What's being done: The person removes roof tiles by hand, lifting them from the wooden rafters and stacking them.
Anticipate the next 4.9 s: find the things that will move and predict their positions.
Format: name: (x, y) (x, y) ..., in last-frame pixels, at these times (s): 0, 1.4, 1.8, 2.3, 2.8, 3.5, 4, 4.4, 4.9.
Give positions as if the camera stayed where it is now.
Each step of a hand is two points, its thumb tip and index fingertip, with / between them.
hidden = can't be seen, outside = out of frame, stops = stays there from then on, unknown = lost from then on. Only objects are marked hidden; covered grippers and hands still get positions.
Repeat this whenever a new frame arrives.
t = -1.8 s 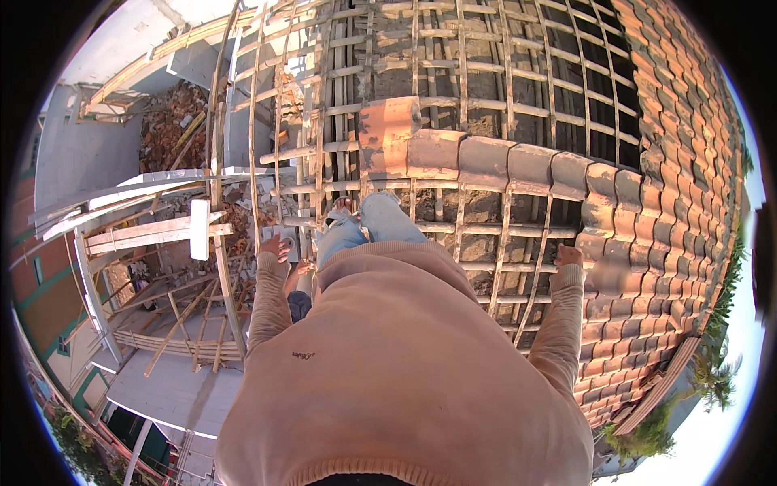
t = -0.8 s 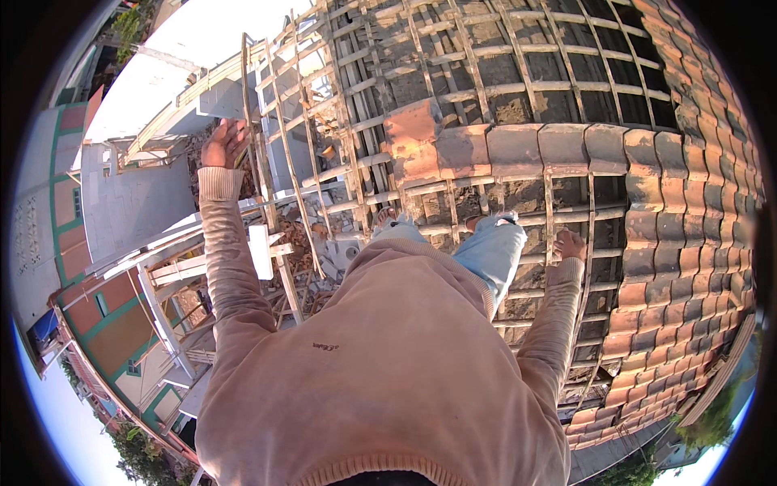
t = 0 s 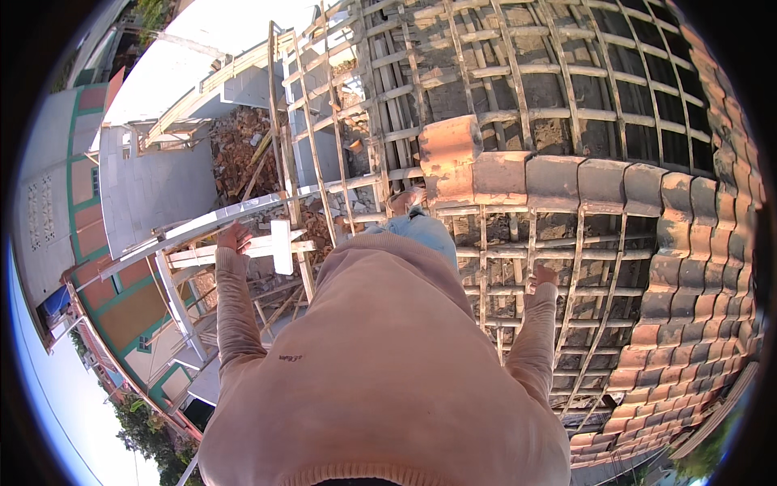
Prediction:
orange clay roof tile: (449, 141) (444, 140) (439, 142) (424, 134) (421, 116) (428, 118) (411, 61) (140, 111) (174, 125)
sooty orange roof tile: (500, 177) (497, 176) (494, 179) (469, 203) (456, 184) (463, 174) (488, 99) (160, 60) hidden
left hand: (234, 221)/(242, 224) (442, 123)/(433, 112) (439, 125)/(431, 126) (427, 114)/(423, 112) (427, 99)/(427, 97) (412, 112)/(408, 113) (404, 77)/(402, 76) (93, 110)/(65, 153) (306, 152)/(310, 158)
right hand: (535, 262)/(533, 267) (500, 175)/(512, 200) (495, 187)/(495, 205) (468, 216)/(471, 226) (455, 199)/(464, 217) (469, 178)/(472, 187) (490, 103)/(513, 103) (182, 63)/(198, 26) (561, 188)/(568, 203)

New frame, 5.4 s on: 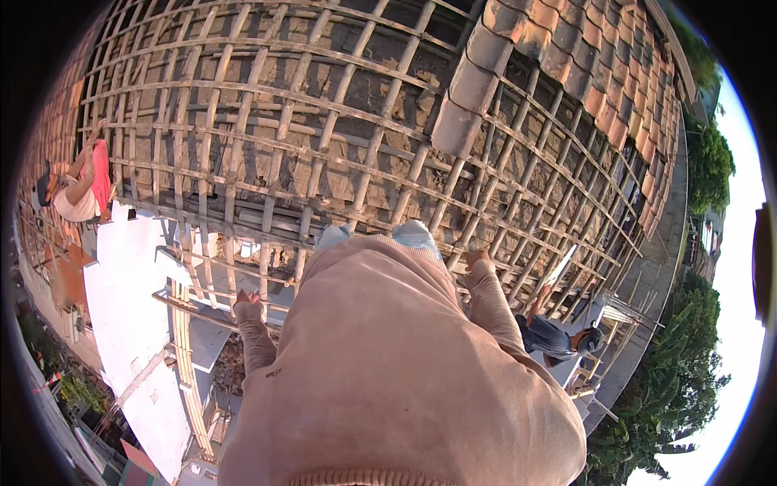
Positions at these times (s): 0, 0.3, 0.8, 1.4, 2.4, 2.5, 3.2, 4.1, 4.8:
gray-brown roof tile: (472, 86) (472, 86) (472, 86) (490, 75) (483, 87) (480, 83) (325, 79) (374, 35) outside
weathered gray roof tile: (488, 49) (488, 49) (488, 49) (488, 49) (488, 49) (488, 49) (507, 15) outside hidden
left hand: (250, 295)/(246, 290) (222, 184)/(225, 184) (428, 88)/(419, 94) (459, 75)/(448, 70) (446, 121)/(427, 119) (439, 120)/(423, 118) (311, 89)/(296, 91) (338, 92)/(327, 94) outside/(399, 2)
right hand: (464, 254)/(467, 254) (451, 279)/(451, 283) (478, 173)/(483, 185) (487, 93)/(498, 102) (488, 117)/(491, 127) (487, 110)/(490, 121) (491, 67)/(507, 75) (497, 55)/(498, 65) outside

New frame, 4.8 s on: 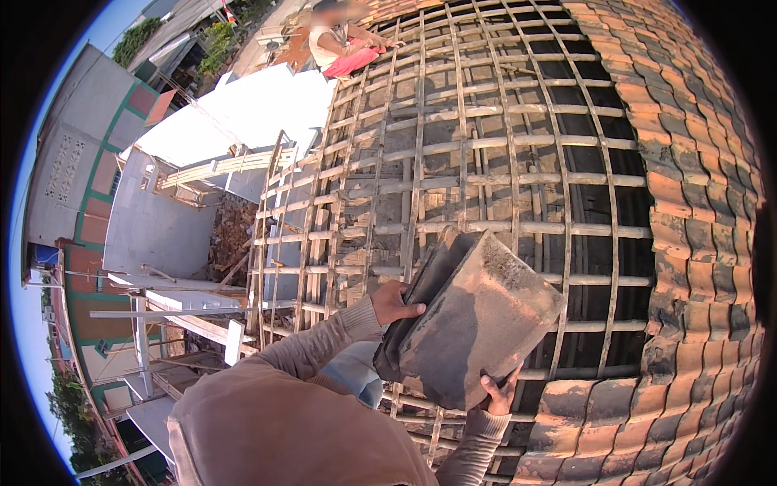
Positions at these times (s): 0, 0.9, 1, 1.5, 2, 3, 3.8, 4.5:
weathered gray roof tile: (480, 318) (254, 232) (168, 195) hidden hidden hidden hidden hidden
mottled orange and gray roof tile: (565, 401) (565, 401) (565, 401) (565, 401) (565, 401) (565, 401) (533, 400) (530, 355)
blackened clay roof tile: (613, 399) (613, 399) (613, 399) (613, 399) (613, 399) (613, 399) (613, 399) (594, 400)
left hand: (424, 305)/(428, 297) (214, 245)/(215, 248) (153, 202)/(159, 207) (230, 135)/(233, 146) (498, 268)/(491, 269) (562, 372)/(561, 357) (520, 378)/(513, 366) (527, 331)/(519, 329)
right hand: (489, 380)/(516, 356) (515, 394)/(515, 383) (529, 408)/(526, 405) (424, 444)/(432, 447) outside (541, 419)/(536, 431) (552, 421)/(540, 434) (574, 405)/(568, 414)

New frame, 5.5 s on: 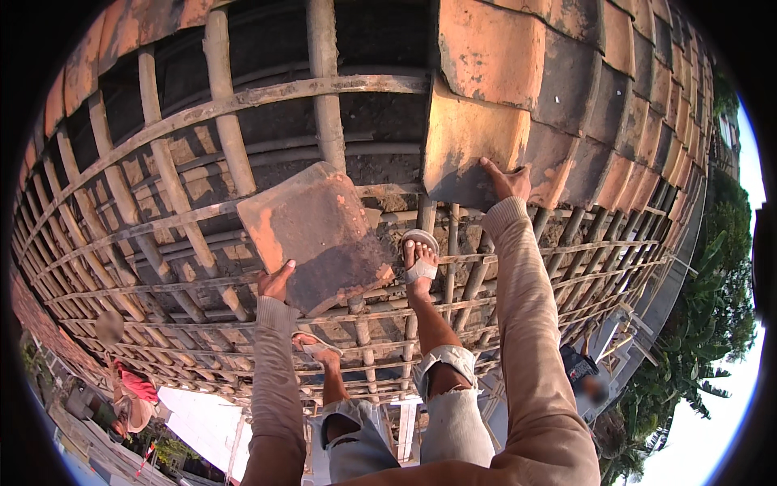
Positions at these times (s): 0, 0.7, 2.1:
mottled orange and gray roof tile: (316, 238) (286, 196) hidden
yellow-orange roof tile: (474, 146) (327, 253) (308, 416)
left hand: (291, 262)/(288, 262) (282, 260)/(292, 261) (308, 443)/(316, 431)
right hand: (485, 163)/(526, 173) (364, 262)/(389, 246) (329, 435)/(344, 391)

